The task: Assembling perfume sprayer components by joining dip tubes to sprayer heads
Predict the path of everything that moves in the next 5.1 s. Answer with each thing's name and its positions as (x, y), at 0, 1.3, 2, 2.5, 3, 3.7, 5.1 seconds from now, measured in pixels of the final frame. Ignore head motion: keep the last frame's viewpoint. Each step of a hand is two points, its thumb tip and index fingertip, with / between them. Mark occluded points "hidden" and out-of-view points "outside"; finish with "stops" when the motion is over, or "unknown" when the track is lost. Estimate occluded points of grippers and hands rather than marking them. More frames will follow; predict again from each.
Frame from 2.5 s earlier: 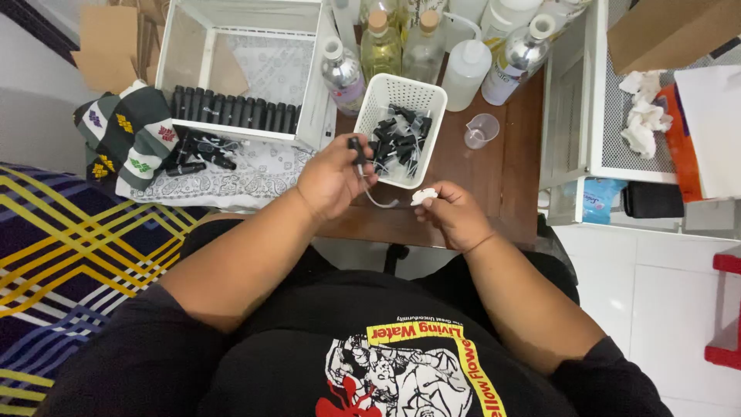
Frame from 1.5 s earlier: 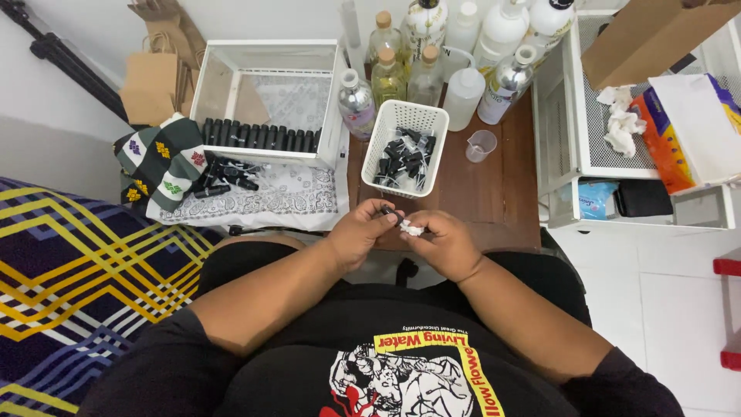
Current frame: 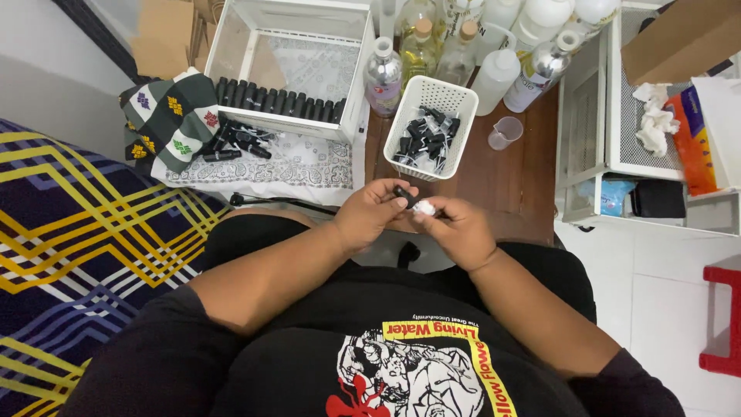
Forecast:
black sprayer head: (405, 196) (399, 194) (329, 147) (318, 159) (318, 146) (314, 136) (370, 153)
small white tissue wad: (425, 207) (424, 207) (443, 200) (439, 203) (453, 189) (455, 182) (444, 216)
thin translucent dip tube: hidden hidden (355, 181) hidden hidden hidden (400, 181)
left hand: (409, 201)/(410, 185) (405, 194)/(400, 184) (315, 139)/(331, 135) (310, 142)/(317, 146) (305, 133)/(317, 142) (304, 123)/(313, 129) (381, 158)/(376, 152)
right hand: (414, 217)/(421, 203) (416, 214)/(419, 200) (440, 206)/(442, 197) (434, 208)/(437, 200) (449, 192)/(453, 186) (449, 186)/(454, 181) (436, 199)/(432, 205)

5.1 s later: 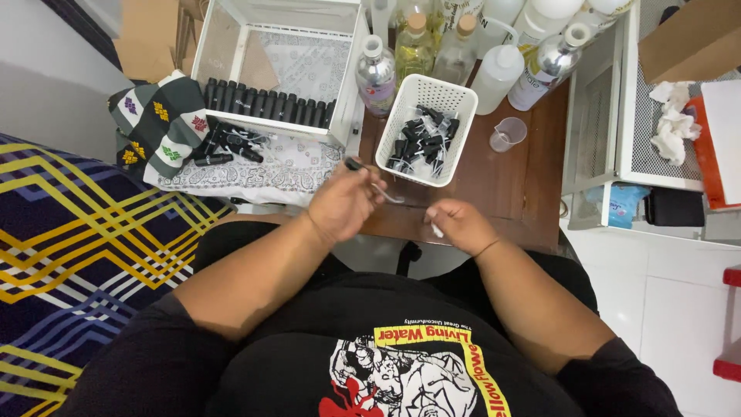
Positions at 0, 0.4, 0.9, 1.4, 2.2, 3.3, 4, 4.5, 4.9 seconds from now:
black sprayer head: (354, 166) (399, 212) hidden hidden hidden (394, 230) hidden hidden hidden
small white tissue wad: (437, 228) (438, 225) (421, 211) (438, 205) (431, 202) (435, 203) (437, 205) (413, 221) (429, 197)
thin translucent dip tube: (387, 195) (446, 203) (435, 197) (422, 215) (421, 212) (412, 204) (388, 200) (416, 246) (424, 220)
left hand: (366, 171)/(361, 164) (410, 221)/(401, 207) (411, 218)/(411, 218) (408, 224)/(407, 229) (409, 218)/(410, 222) (406, 206)/(413, 225) (387, 197)/(391, 210) (408, 237)/(390, 244) (416, 227)/(416, 231)
right hand: (429, 210)/(424, 216) (434, 199)/(427, 211) (426, 210)/(413, 202) (445, 193)/(438, 196) (436, 197)/(433, 194) (437, 199)/(435, 194) (437, 200)/(435, 194) (403, 226)/(399, 218) (431, 195)/(430, 194)

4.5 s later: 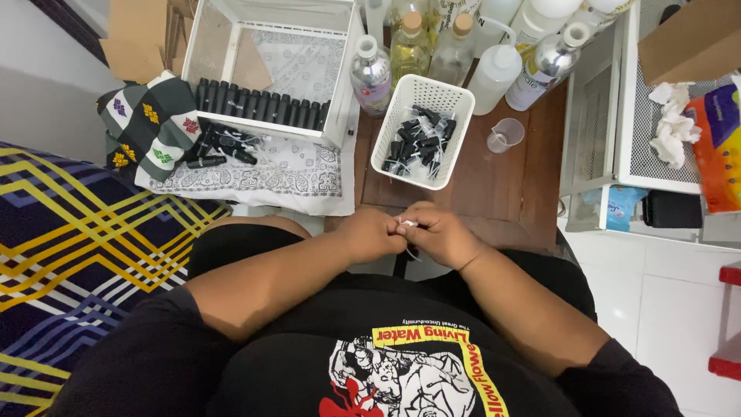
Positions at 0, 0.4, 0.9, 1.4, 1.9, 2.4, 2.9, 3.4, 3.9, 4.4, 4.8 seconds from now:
small white tissue wad: (408, 224) (424, 199) (424, 198) (428, 199) (426, 197) (424, 212) (459, 187) (474, 182) (471, 180) (441, 189) (412, 215)
thin translucent dip tube: (411, 249) (419, 222) (416, 213) (416, 219) (413, 213) (408, 203) (434, 186) (458, 170) (457, 170) hidden hidden
left hand: (403, 240)/(385, 246) (411, 230)/(411, 234) (418, 227)/(414, 241) (411, 238)/(406, 253) (412, 219)/(409, 237) (401, 212)/(400, 227) (399, 210)/(404, 214) (398, 206)/(402, 211) (395, 211)/(405, 207) (400, 221)/(410, 200) (400, 223)/(399, 211)
right hand: (398, 228)/(394, 220) (426, 197)/(425, 196) (428, 195)/(426, 191) (426, 200)/(426, 192) (420, 203)/(420, 191) (417, 214)/(413, 204) (448, 186)/(447, 183) (462, 177)/(463, 177) (455, 176)/(459, 174) (431, 192)/(447, 182) (419, 216)/(412, 203)

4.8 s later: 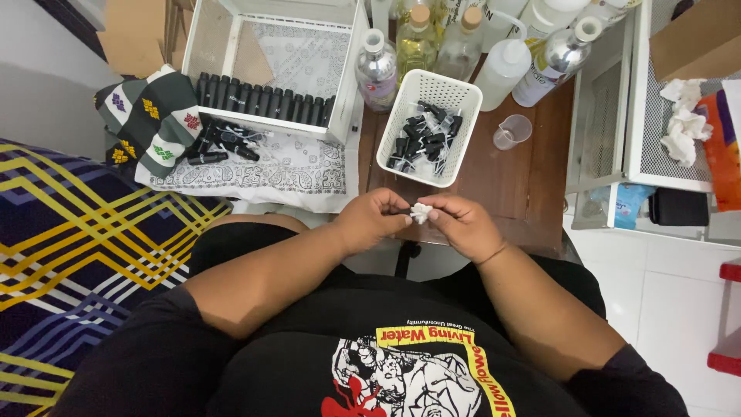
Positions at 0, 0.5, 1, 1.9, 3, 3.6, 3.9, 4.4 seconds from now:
black sprayer head: (404, 212) hidden hidden (406, 245) (408, 242) (412, 234) (420, 224) (402, 184)
small white tissue wad: (420, 212) (425, 227) (427, 231) (429, 245) (428, 238) (437, 231) (447, 222) (436, 228)
left hand: (409, 220)/(407, 208) (410, 223)/(407, 222) (411, 229)/(410, 222) (404, 229)/(396, 253) (400, 230)/(392, 237) (404, 216)/(396, 235) (415, 224)/(407, 220) (401, 193)/(394, 184)
right hand: (428, 213)/(420, 200) (417, 239)/(414, 219) (418, 238)/(417, 224) (421, 246)/(416, 240) (420, 238)/(421, 232) (429, 231)/(429, 225) (436, 221)/(438, 215) (430, 236)/(431, 230)

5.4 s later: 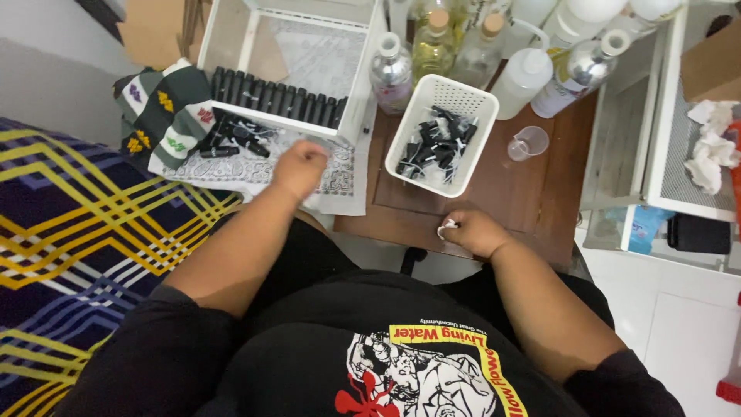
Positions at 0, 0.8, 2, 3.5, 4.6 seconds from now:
small white tissue wad: (447, 227) (451, 228) (438, 209) (393, 264) (385, 270)
slim black perfume vial: hidden hidden (293, 165) (393, 254) (384, 260)
left hand: (323, 157)/(324, 155) (253, 169)/(240, 145) (291, 178)/(306, 158) (386, 245)/(403, 239) (383, 241)/(391, 252)
right hand: (440, 232)/(441, 229) (444, 234)/(448, 233) (449, 209)/(442, 198) (397, 276)/(399, 263) (388, 278)/(390, 267)

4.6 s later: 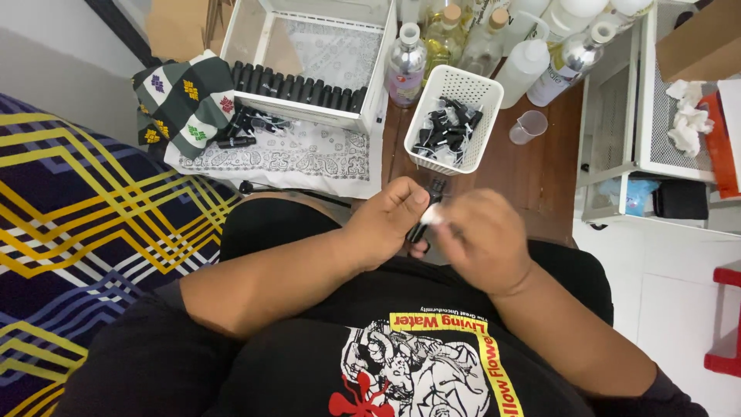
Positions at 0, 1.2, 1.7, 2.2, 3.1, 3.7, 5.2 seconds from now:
small white tissue wad: (432, 215) (430, 209) (439, 205) (426, 212) (419, 218) (445, 195) (455, 181)
slim black perfume vial: (425, 212) (421, 215) (426, 226) (422, 213) (416, 211) (428, 221) (440, 207)
left hand: (426, 193)/(430, 206) (423, 190)/(427, 209) (430, 194)/(433, 214) (423, 187)/(428, 203) (412, 183)/(423, 192) (429, 193)/(436, 204) (450, 196)/(444, 194)
right hand: (435, 222)/(437, 212) (435, 218)/(435, 206) (446, 215)/(443, 202) (430, 223)/(432, 215) (425, 227)/(424, 223) (450, 201)/(451, 192) (463, 188)/(464, 183)

